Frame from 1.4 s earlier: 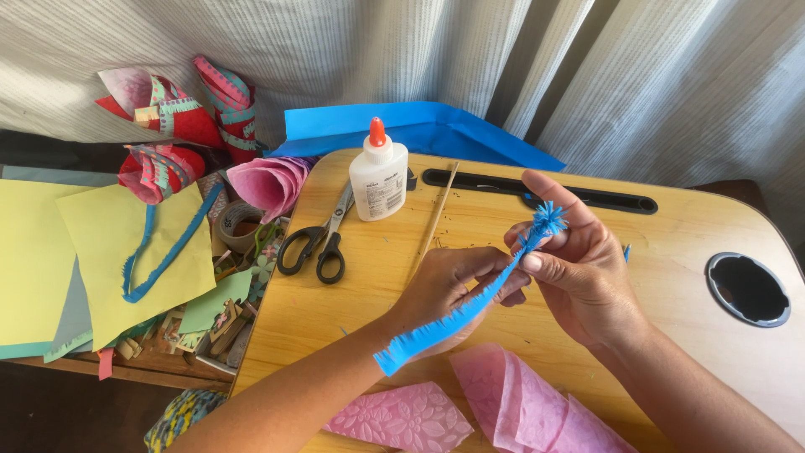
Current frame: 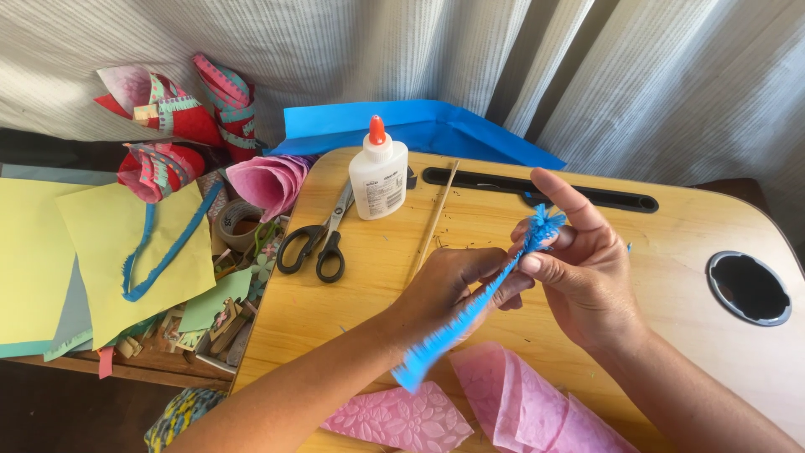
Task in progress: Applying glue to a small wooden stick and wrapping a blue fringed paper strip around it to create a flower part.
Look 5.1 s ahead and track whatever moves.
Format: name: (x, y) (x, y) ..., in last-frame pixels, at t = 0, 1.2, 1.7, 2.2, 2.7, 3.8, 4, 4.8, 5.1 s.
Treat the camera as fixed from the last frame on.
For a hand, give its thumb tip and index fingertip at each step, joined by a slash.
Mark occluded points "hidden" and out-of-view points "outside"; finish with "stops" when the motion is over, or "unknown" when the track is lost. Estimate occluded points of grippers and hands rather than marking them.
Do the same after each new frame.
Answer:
blue fringed paper strip: (484, 298) (478, 267) (490, 244) (483, 253) (487, 240) (474, 236) (477, 235) stops
small wooden stick: (530, 245) (519, 252) (508, 248) (512, 237) (520, 230) (491, 249) (493, 244) (504, 244) (504, 244)
left hand: (529, 278)/(520, 294) (454, 233)/(481, 221) (486, 252)/(491, 245) (491, 256)/(506, 243) (481, 248)/(494, 234) (487, 243)/(484, 244) (488, 245)/(482, 247) (489, 238)/(490, 232) (484, 239)/(483, 237)
right hand: (526, 264)/(540, 177) (524, 260)/(545, 178) (518, 247)/(537, 181) (509, 255)/(521, 230) (525, 238)/(533, 202) (498, 265)/(501, 246) (496, 270)/(505, 250) (503, 263)/(505, 232) (502, 266)/(506, 230)

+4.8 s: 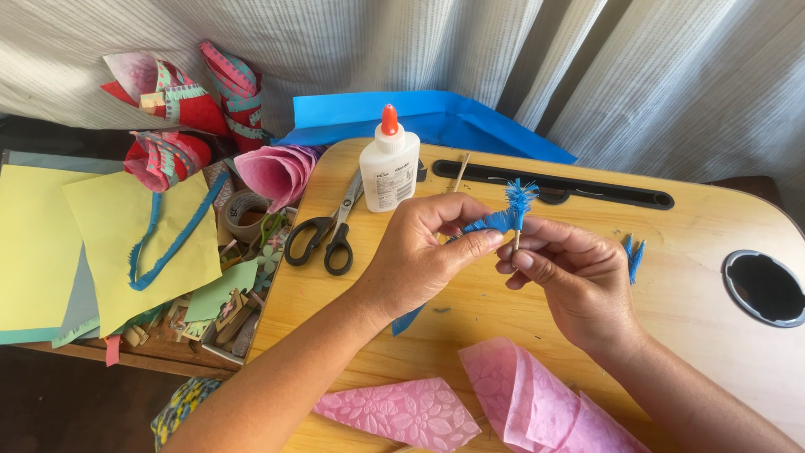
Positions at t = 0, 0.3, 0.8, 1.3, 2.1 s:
left hand: (504, 233)/(505, 226) (498, 234)/(498, 231) (503, 238)/(501, 227) (491, 238)/(490, 236) (504, 237)/(499, 244)

